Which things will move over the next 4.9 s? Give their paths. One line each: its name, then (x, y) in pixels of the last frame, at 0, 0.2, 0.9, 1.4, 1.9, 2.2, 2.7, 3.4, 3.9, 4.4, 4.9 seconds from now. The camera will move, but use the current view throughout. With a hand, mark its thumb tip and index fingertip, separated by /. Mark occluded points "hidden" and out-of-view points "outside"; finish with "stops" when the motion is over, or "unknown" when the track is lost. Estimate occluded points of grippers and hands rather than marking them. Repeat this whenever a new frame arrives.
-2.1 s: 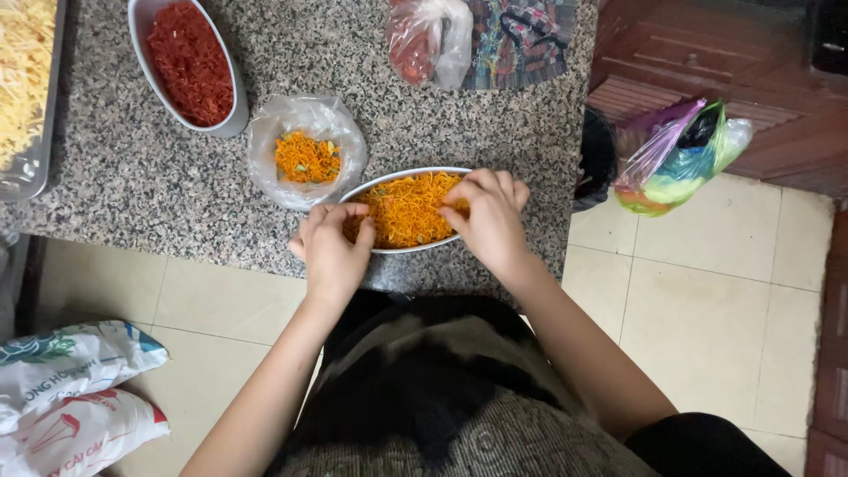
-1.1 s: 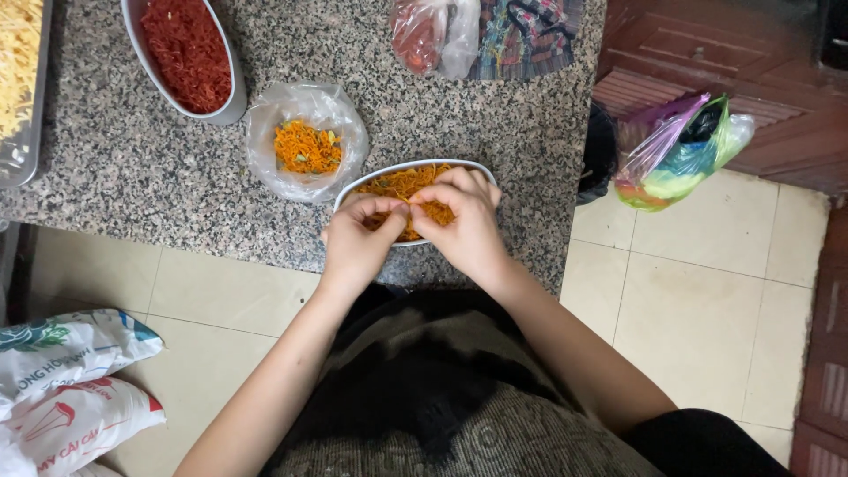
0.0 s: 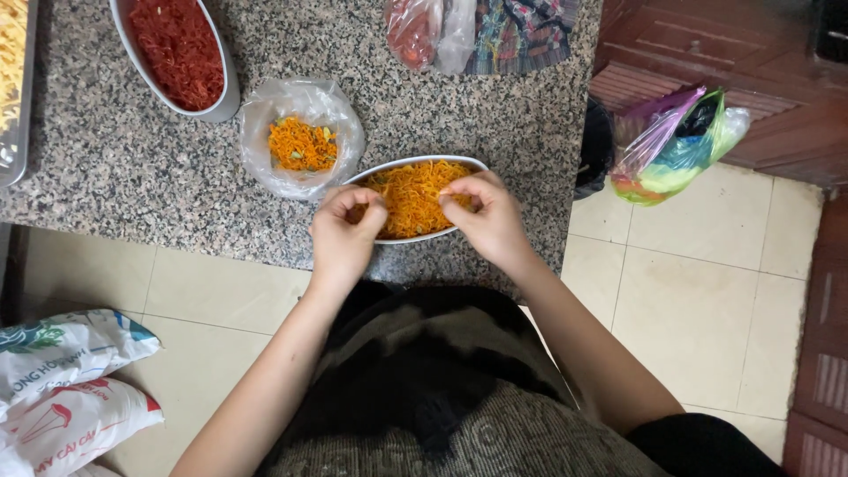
white oval dish of orange shreds: (415, 199) (415, 199) (416, 200) (430, 191) (427, 187) (416, 188) stops
left hand: (381, 205)/(379, 204) (385, 210)/(386, 204) (370, 217)/(353, 186) (364, 224)/(347, 207) (287, 142)/(289, 132) (326, 143)/(305, 143) (310, 154)/(303, 149) (395, 188)/(392, 179) (402, 191)/(399, 184) (402, 185)/(398, 179) (403, 196)/(397, 190)
right hand: (443, 202)/(445, 195) (439, 217)/(454, 207) (463, 189)/(464, 175) (488, 173)/(506, 150) (501, 171)/(524, 150) (497, 174)/(516, 153) (498, 170)/(511, 151) (412, 191)/(417, 178) (418, 189)/(424, 179) (432, 179)/(429, 176) (417, 198)/(424, 183)

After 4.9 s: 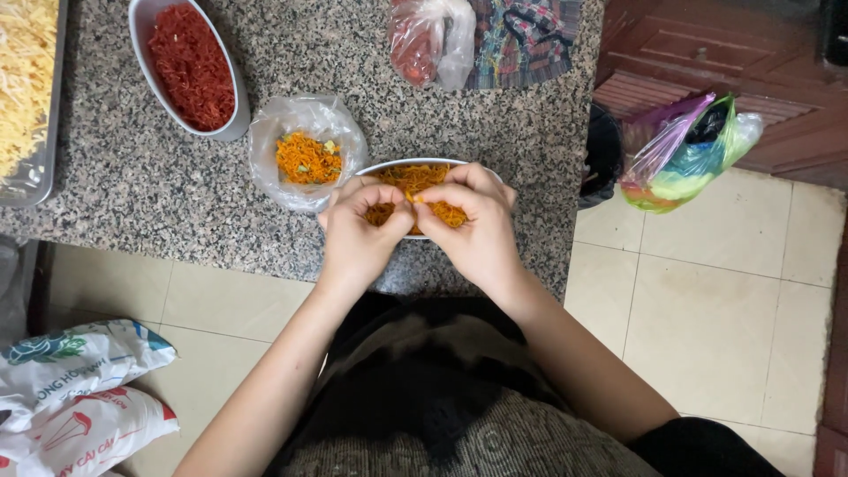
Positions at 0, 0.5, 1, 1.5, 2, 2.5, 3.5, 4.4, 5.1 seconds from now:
clear plastic bag of orange shreds: (307, 154) (307, 154) (307, 154) (307, 159) (281, 167) (268, 173) (268, 191) (257, 190) (257, 190)
left hand: (407, 210)/(401, 204) (398, 203)/(387, 206) (370, 223)/(351, 197) (275, 175)/(237, 170) (277, 215)/(269, 196) (261, 228)/(258, 206) (259, 221)/(268, 215) (386, 214)/(381, 209) (385, 210)/(386, 209)
right hand: (420, 212)/(426, 197) (482, 182)/(479, 178) (456, 201)/(457, 191) (464, 213)/(460, 183) (401, 213)/(400, 190) (284, 217)/(288, 197) (401, 198)/(398, 195) (410, 211)/(411, 198) (412, 205)/(413, 190)

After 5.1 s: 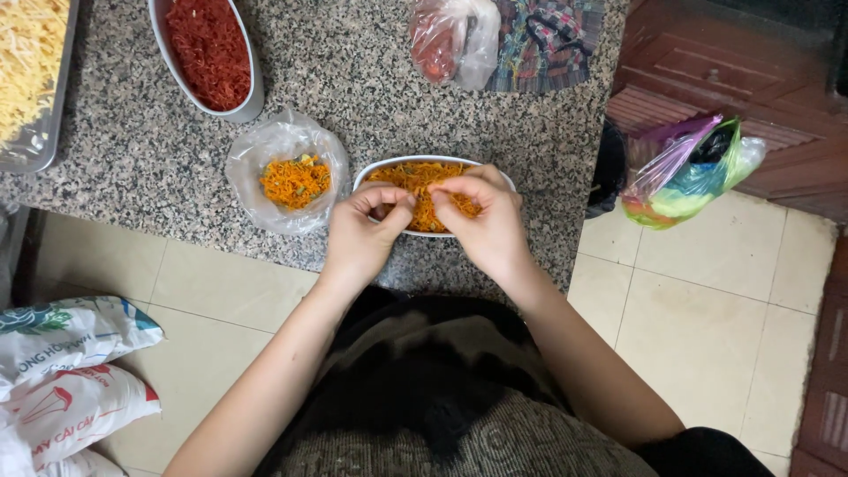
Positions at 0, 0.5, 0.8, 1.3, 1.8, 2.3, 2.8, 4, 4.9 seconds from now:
small clump of orange shreds: (423, 196) (420, 201) (422, 196) (422, 193) (406, 187) (410, 194) (422, 193) hidden hidden
left hand: (410, 203)/(410, 203) (414, 207)/(410, 203) (414, 205)/(414, 204) (415, 202)/(418, 202) (400, 197)/(401, 197) (405, 203)/(399, 195) (417, 202)/(410, 196) (296, 212)/(283, 199) (299, 178)/(294, 177)
right hand: (438, 200)/(440, 186) (428, 207)/(435, 194) (434, 198)/(427, 192) (436, 190)/(425, 200) (455, 182)/(449, 173) (420, 197)/(422, 189) (433, 192)/(426, 191) (453, 200)/(457, 189) (453, 204)/(456, 195)

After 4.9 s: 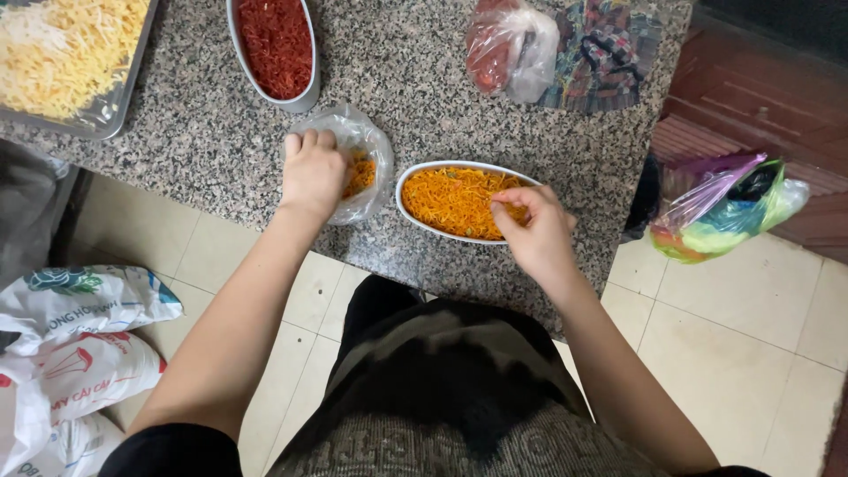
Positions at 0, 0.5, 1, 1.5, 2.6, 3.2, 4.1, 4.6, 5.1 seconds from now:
clump of orange shreds: hidden (337, 157) (379, 158) (437, 172) (480, 188) (477, 199) (471, 198) stops
left hand: (343, 167)/(337, 165) (321, 151)/(319, 154) (359, 153)/(367, 155) (427, 168)/(431, 173) (475, 202)/(472, 205) (466, 207)/(465, 209) (463, 214)/(454, 208) (455, 207)/(453, 205) (461, 210)/(458, 203)
right hand: (496, 208)/(499, 199) (485, 207)/(490, 198) (445, 199)/(451, 180) (481, 191)/(480, 182) (492, 188)/(481, 182) (491, 195)/(485, 193) (485, 195)/(489, 188) (478, 204)/(479, 187) (479, 207)/(485, 197)

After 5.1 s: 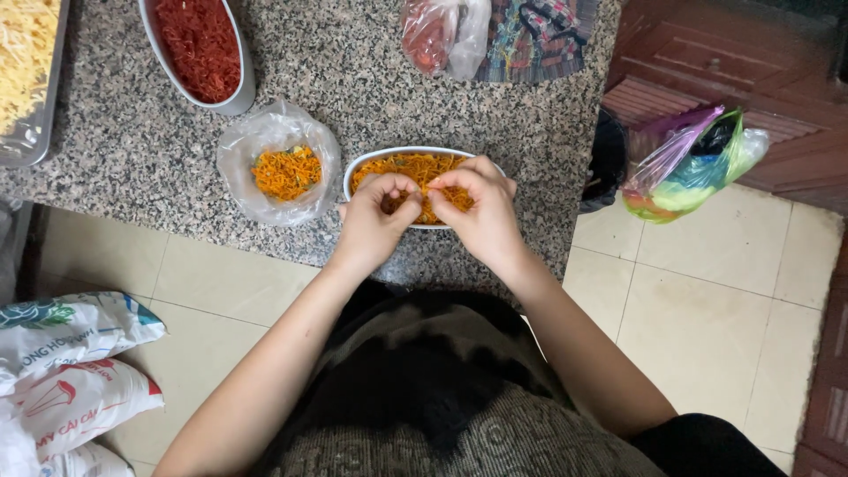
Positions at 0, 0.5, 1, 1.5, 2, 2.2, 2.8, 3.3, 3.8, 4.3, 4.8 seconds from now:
clump of orange shreds: (424, 191) (416, 187) (421, 187) (417, 196) (391, 193) (398, 180) (409, 179) (406, 177) (388, 175) (426, 177) (424, 181)
left hand: (418, 201)/(414, 194) (408, 190)/(413, 193) (411, 193)/(415, 192) (404, 205)/(407, 198) (382, 202)/(381, 193) (388, 195)/(387, 192) (405, 195)/(399, 186) (394, 185)/(388, 184) (380, 185)/(376, 181) (415, 191)/(411, 183) (411, 191)/(409, 188)
right hand: (434, 195)/(439, 185) (443, 197)/(448, 184) (430, 197)/(433, 182) (426, 208)/(433, 194) (412, 185)/(416, 175) (411, 182)/(421, 174) (419, 187)/(418, 181) (432, 181)/(432, 177) (451, 179)/(447, 177) (434, 185)/(440, 175) (439, 184)/(442, 176)

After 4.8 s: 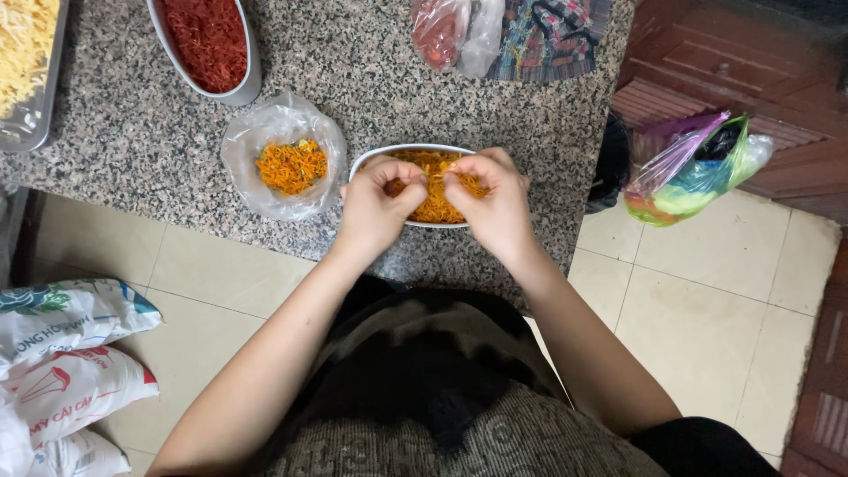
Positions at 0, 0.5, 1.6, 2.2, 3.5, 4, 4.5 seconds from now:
clump of orange shreds: (435, 176) (432, 174) (434, 178) (431, 176) (436, 174) (437, 178) (413, 169)
right hand: (450, 180)/(454, 172) (444, 182)/(448, 174) (456, 177)/(458, 171) (446, 180)/(450, 172) (445, 183)/(443, 180) (445, 188)/(444, 182) (471, 180)/(463, 179)

